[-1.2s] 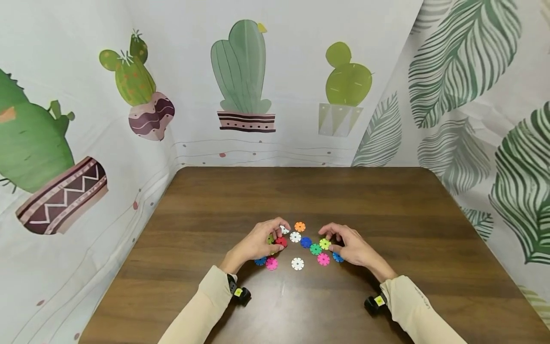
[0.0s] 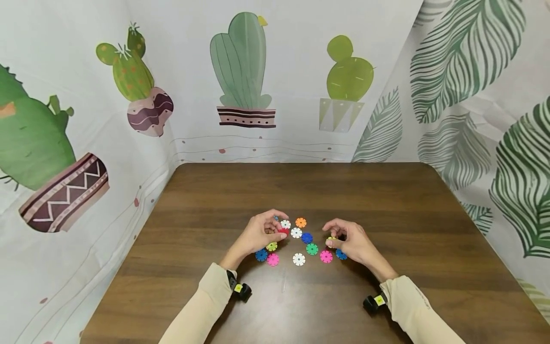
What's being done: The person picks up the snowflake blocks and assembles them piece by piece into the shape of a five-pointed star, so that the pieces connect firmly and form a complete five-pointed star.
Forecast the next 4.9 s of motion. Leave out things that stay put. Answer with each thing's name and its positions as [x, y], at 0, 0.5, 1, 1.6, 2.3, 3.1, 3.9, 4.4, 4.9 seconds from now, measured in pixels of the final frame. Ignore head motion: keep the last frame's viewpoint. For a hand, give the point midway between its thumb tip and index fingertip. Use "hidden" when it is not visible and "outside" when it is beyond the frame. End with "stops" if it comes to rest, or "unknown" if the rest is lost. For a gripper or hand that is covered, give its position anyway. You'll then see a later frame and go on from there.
red snowflake block: [284, 232] [293, 224] [301, 229] [305, 233] [294, 226] [294, 223] [305, 228] [305, 231] [307, 236]
yellow-green snowflake block: [330, 242] [322, 229] [312, 229] [315, 233] [301, 220] [299, 213] [309, 217] [308, 220] [310, 226]
white snowflake block: [344, 227] [344, 227] [344, 227] [344, 227] [344, 227] [336, 225] [316, 225] [313, 226] [314, 232]
left hand: [288, 229] [295, 228] [304, 229] [310, 235] [294, 224] [296, 224] [306, 230] [307, 231] [306, 238]
right hand: [326, 238] [321, 229] [316, 231] [320, 237] [343, 219] [335, 225] [316, 225] [315, 230] [317, 235]

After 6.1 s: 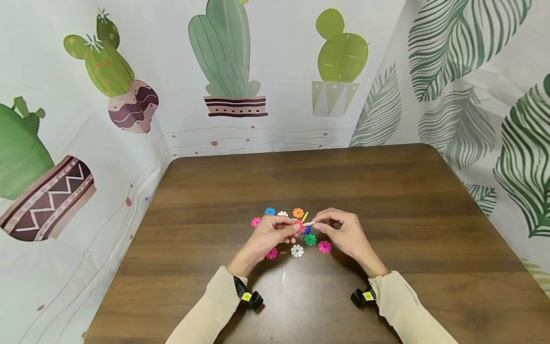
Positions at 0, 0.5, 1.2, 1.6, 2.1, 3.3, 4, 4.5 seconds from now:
red snowflake block: [300, 227] [342, 214] stops
yellow-green snowflake block: [305, 217] [346, 205] stops
white snowflake block: [309, 224] [350, 211] stops
yellow-green snowflake block: [269, 239] [269, 239] [269, 237] [267, 225] [283, 227] [299, 234] [301, 237] [285, 221]
brown snowflake block: [329, 232] [329, 232] [330, 231] [329, 227] [317, 224] [311, 231] [308, 234] [288, 215]
left hand: [301, 228] [266, 225] [274, 238] [272, 222] [286, 225] [300, 233] [302, 234] [285, 218]
right hand: [316, 223] [356, 211] [331, 233] [328, 227] [321, 223] [314, 234] [311, 236] [339, 230]

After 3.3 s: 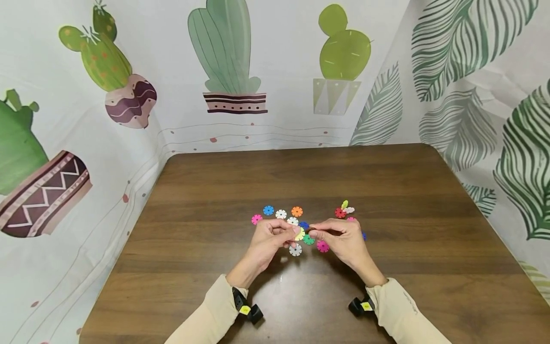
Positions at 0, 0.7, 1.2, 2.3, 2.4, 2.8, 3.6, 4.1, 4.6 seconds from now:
yellow-green snowflake block: [298, 234] [300, 237] [284, 220] [289, 227] [290, 227] [296, 232] [301, 238] [301, 236] [301, 233]
brown snowflake block: [310, 230] [307, 234] [288, 214] [293, 217] [293, 218] [300, 224] [306, 229] [306, 227] [305, 224]
light blue snowflake block: [339, 244] [339, 244] [339, 244] [324, 230] [321, 229] [313, 230] [310, 236] [309, 234] [310, 230]
left hand: [299, 232] [301, 234] [284, 217] [287, 226] [288, 227] [293, 232] [299, 238] [298, 236] [299, 232]
right hand: [313, 233] [310, 236] [338, 229] [326, 231] [323, 230] [317, 232] stops

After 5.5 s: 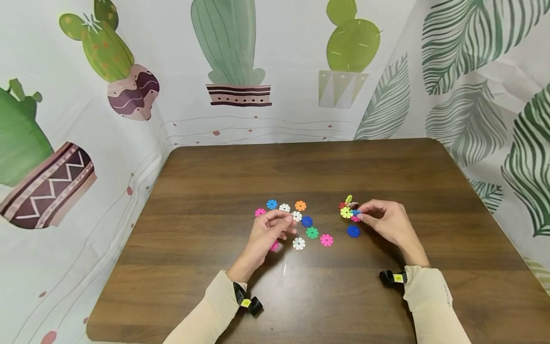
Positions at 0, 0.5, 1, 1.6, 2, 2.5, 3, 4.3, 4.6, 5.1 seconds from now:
yellow-green snowflake block: [271, 217] [271, 217] [271, 217] [274, 219] [274, 219] [287, 225] [296, 229] [303, 235] [303, 233] [297, 227]
pink snowflake block: [356, 218] [355, 216] [363, 214] [348, 214] [343, 213] [326, 217] [316, 224] [313, 229] [312, 227] [306, 220]
left hand: [293, 219] [280, 216] [263, 217] [274, 220] [275, 221] [287, 225] [297, 229] [304, 233] [302, 231] [297, 226]
right hand: [359, 215] [359, 212] [364, 216] [350, 215] [345, 213] [329, 218] [319, 226] [315, 234] [316, 229] [324, 228]

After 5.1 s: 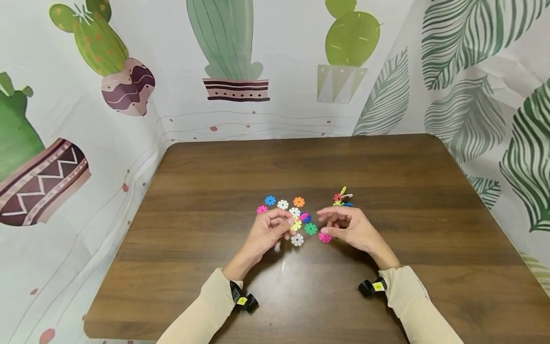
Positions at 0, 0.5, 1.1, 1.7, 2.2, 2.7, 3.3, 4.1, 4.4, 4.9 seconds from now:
pink snowflake block: [325, 236] [324, 236] [326, 235] [321, 224] [313, 222] [310, 223] [310, 225] [311, 227] [310, 227] [310, 222]
right hand: [323, 224] [323, 234] [321, 236] [319, 226] [317, 225] [315, 226] [315, 227] [315, 230] [312, 232] [324, 219]

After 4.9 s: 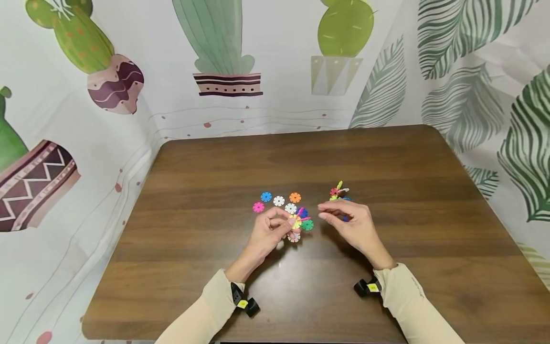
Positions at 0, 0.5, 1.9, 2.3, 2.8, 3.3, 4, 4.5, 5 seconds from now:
yellow-green snowflake block: [296, 222] [313, 212] [355, 201] stops
pink snowflake block: [301, 212] [320, 203] [363, 195] stops
pink snowflake block: [305, 219] [324, 210] [364, 201] stops
pink snowflake block: [269, 240] [269, 240] [269, 240] [266, 237] [265, 236] [269, 238] [283, 238] [292, 238] [294, 238]
dark blue snowflake block: [346, 218] [346, 218] [348, 221] [347, 221] [346, 223] [342, 229] [333, 226] [322, 228] [311, 232]
left hand: [294, 223] [298, 222] [272, 229] [274, 241] [270, 239] [279, 234] [289, 231] [296, 235] [299, 234]
right hand: [320, 215] [327, 215] [354, 224] [355, 224] [351, 225] [346, 226] [333, 224] [322, 228] [313, 232]

